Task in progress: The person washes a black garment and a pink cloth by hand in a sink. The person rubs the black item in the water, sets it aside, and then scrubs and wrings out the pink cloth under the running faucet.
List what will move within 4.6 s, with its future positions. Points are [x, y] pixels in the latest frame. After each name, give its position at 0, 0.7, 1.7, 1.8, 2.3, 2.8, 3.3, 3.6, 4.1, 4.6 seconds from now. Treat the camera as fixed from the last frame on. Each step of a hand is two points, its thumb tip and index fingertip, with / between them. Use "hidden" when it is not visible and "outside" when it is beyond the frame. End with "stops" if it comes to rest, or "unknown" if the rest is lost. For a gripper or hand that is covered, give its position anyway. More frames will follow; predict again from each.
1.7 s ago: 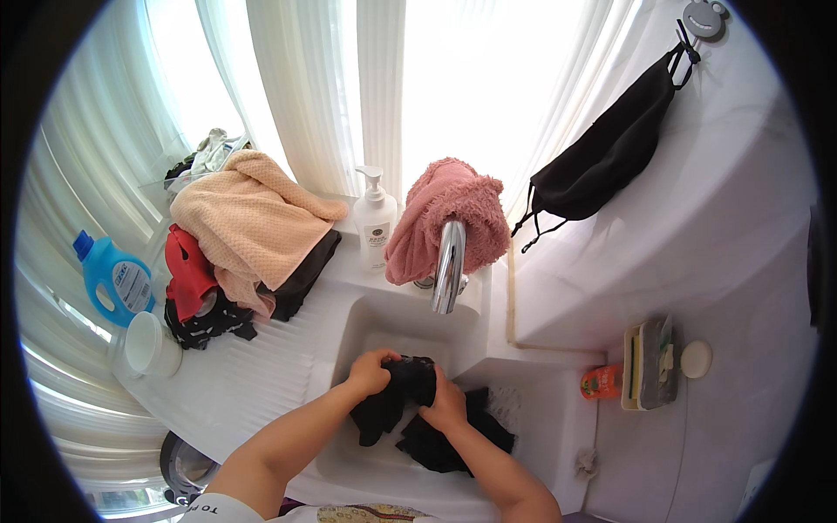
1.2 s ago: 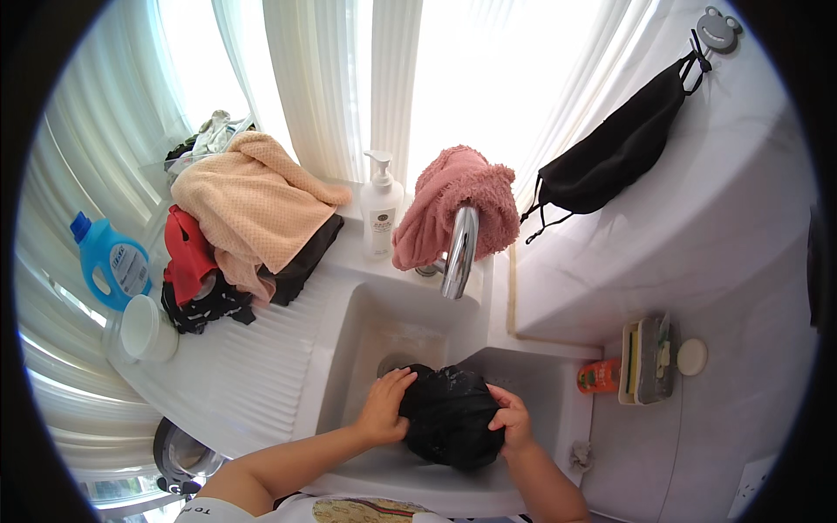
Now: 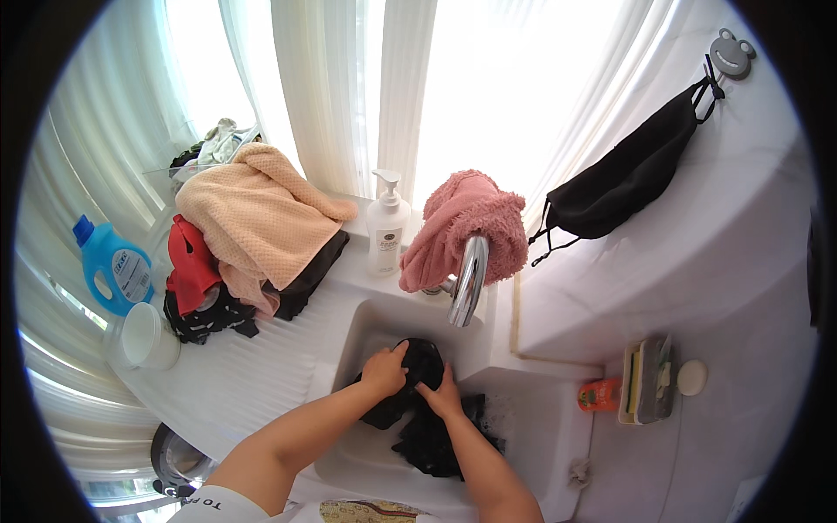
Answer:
wet black garment: [413, 392] [291, 373] [281, 395] [272, 406] [279, 425] [269, 408] [270, 416] [284, 372] [282, 375] [286, 359]
left hand: [402, 369]/[401, 340] [250, 357]/[250, 316] [270, 395]/[262, 373] [275, 398]/[264, 378] [275, 412]/[270, 395] [262, 421]/[252, 413] [267, 423]/[258, 406] [278, 341]/[277, 331] [273, 342]/[274, 317] [280, 329]/[279, 323]
right hand: [418, 381]/[436, 359] [300, 411]/[316, 359] [268, 415]/[291, 355] [267, 421]/[280, 374] [267, 430]/[282, 405] [269, 416]/[279, 398] [272, 439]/[270, 404] [272, 379]/[294, 343] [272, 357]/[294, 328] [273, 360]/[294, 326]

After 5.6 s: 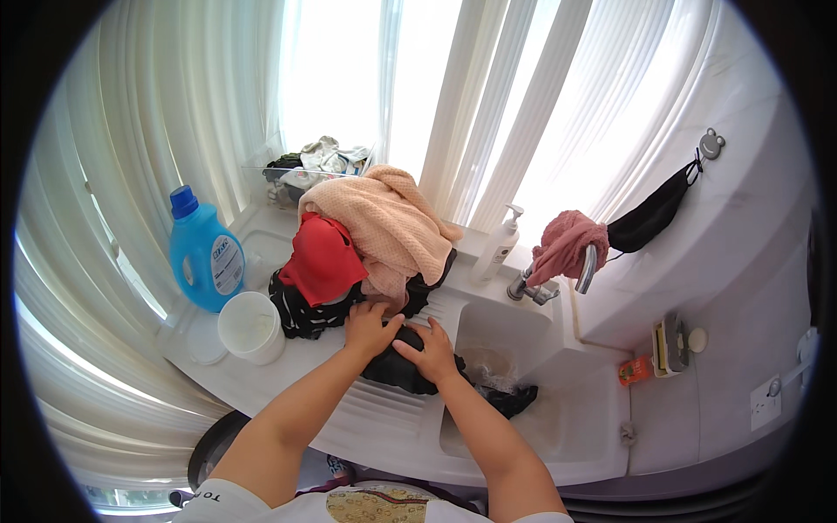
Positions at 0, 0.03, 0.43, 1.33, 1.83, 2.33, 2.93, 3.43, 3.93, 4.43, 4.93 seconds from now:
wet black garment: [399, 363] [399, 369] [401, 356] [398, 388] [399, 392] [396, 393] [419, 410] [520, 396] [553, 400] [495, 394] [473, 397]
left hand: [401, 333]/[389, 320] [401, 347]/[389, 329] [402, 328]/[388, 329] [403, 388]/[394, 369] [395, 392]/[386, 393] [402, 392]/[389, 372] [408, 396]/[400, 374] [510, 367]/[501, 371] [537, 432]/[534, 384] [481, 375]/[484, 379] [474, 390]/[466, 370]
right hand: [392, 364]/[409, 334] [390, 380]/[405, 342] [395, 357]/[410, 334] [391, 409]/[401, 370] [388, 411]/[405, 392] [384, 412]/[399, 372] [438, 418]/[435, 377] [554, 396]/[563, 383] [572, 398]/[576, 385] [512, 356]/[515, 350] [469, 398]/[472, 382]

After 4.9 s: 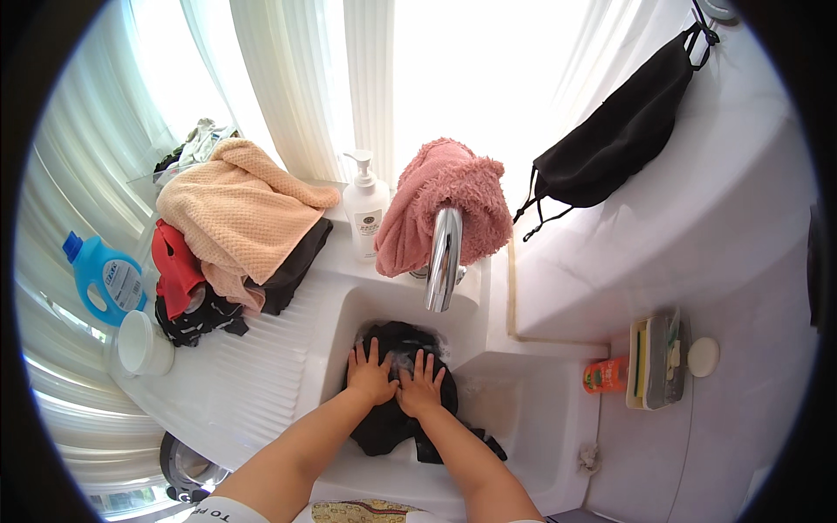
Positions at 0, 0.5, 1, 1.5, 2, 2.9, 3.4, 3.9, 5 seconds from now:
wet black garment: [399, 386] [412, 391] [328, 365] [286, 402] [288, 361] [285, 363] [282, 374] [289, 374] [432, 416]
left hand: [397, 380]/[389, 353] [387, 388]/[376, 354] [319, 435]/[283, 393] [272, 356]/[268, 331] [274, 320]/[268, 315] [279, 342]/[272, 339] [280, 358]/[267, 348] [278, 338]/[273, 341] [403, 371]/[415, 371]
right hand: [395, 386]/[401, 365] [428, 387]/[442, 382] [378, 378]/[371, 346] [259, 393]/[294, 356] [286, 350]/[305, 323] [273, 363]/[289, 344] [270, 372]/[288, 352] [277, 367]/[290, 355] [486, 415]/[490, 401]

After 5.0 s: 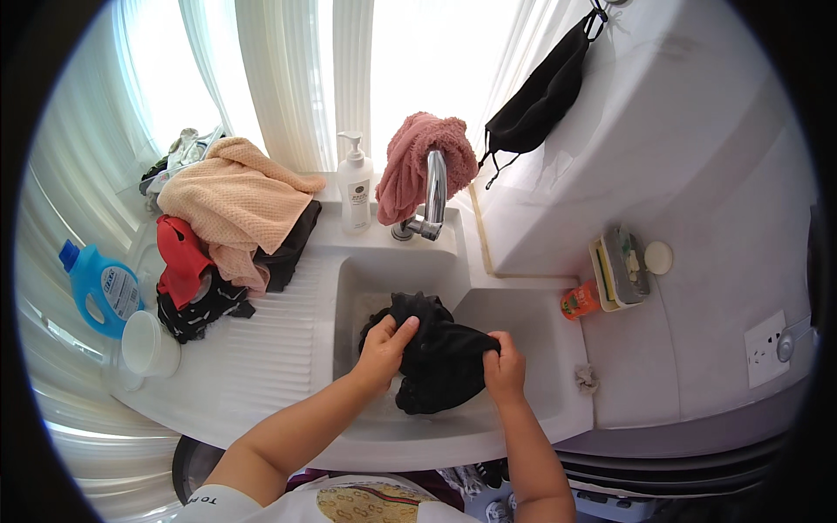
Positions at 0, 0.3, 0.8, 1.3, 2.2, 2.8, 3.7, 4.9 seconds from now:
wet black garment: [438, 356] [427, 359] [401, 338] [467, 347] [294, 352] [297, 344] [290, 332] [288, 373]
left hand: [407, 313]/[416, 315] [390, 333]/[380, 332] [380, 342]/[382, 316] [425, 344]/[422, 328] [253, 315]/[239, 296] [286, 313]/[279, 307] [281, 320]/[263, 307] [283, 371]/[272, 349]
right hand: [485, 349]/[485, 337] [455, 368]/[464, 344] [412, 363]/[417, 345] [507, 368]/[491, 330] [283, 323]/[309, 297] [286, 339]/[300, 287] [277, 357]/[286, 311] [285, 399]/[282, 348]

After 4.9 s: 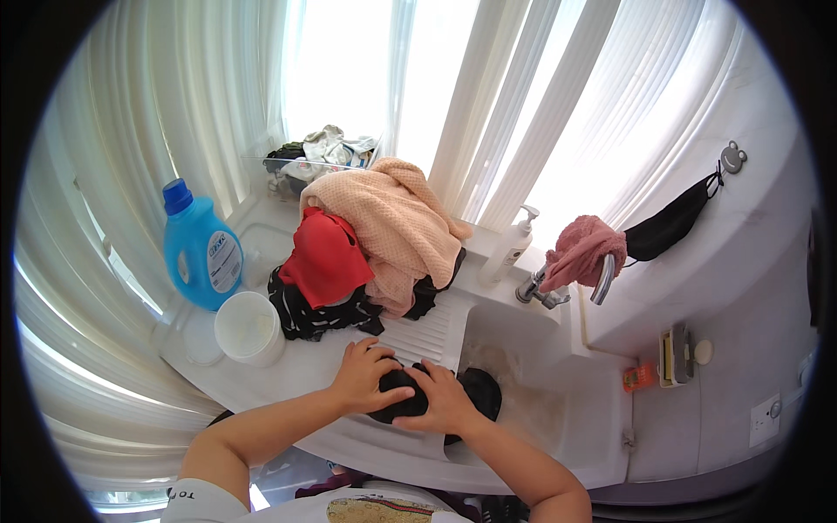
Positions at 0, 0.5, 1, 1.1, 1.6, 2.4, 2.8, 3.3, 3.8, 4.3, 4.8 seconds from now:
wet black garment: [403, 395] [401, 383] [399, 377] [401, 411] [401, 414] [399, 358] [394, 412] [398, 407] [400, 403] [409, 365] [535, 405]
left hand: [402, 392]/[389, 369] [400, 380]/[388, 367] [394, 373]/[385, 358] [390, 421]/[382, 401] [405, 430]/[392, 393] [404, 348]/[390, 332] [401, 423]/[390, 396] [393, 416]/[381, 390] [394, 429]/[383, 422] [386, 356]/[366, 323] [526, 386]/[527, 354]
right hand: [393, 418]/[399, 371] [395, 406]/[402, 367] [398, 399]/[405, 361] [392, 436]/[400, 404] [394, 443]/[400, 401] [392, 368]/[403, 333] [381, 442]/[387, 403] [380, 440]/[394, 403] [393, 431]/[405, 407] [398, 397]/[425, 337] [546, 421]/[560, 385]

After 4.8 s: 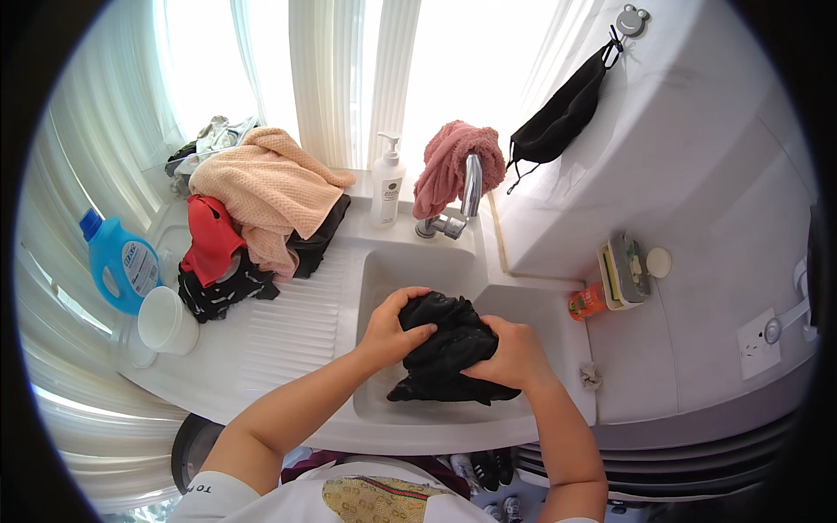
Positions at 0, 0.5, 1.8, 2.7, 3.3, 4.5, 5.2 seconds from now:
wet black garment: [447, 350] [426, 336] [444, 337] [433, 334] [316, 334] [311, 332] [314, 364]
left hand: [432, 329]/[428, 293] [401, 315]/[418, 292] [412, 335]/[403, 305] [413, 319]/[393, 293] [268, 295]/[256, 287] [303, 304]/[292, 293] [305, 362]/[295, 357]
right hand: [460, 368]/[477, 324] [437, 359]/[444, 318] [464, 327]/[446, 307] [450, 330]/[445, 309] [321, 323]/[336, 292] [304, 341]/[319, 303] [309, 396]/[312, 358]

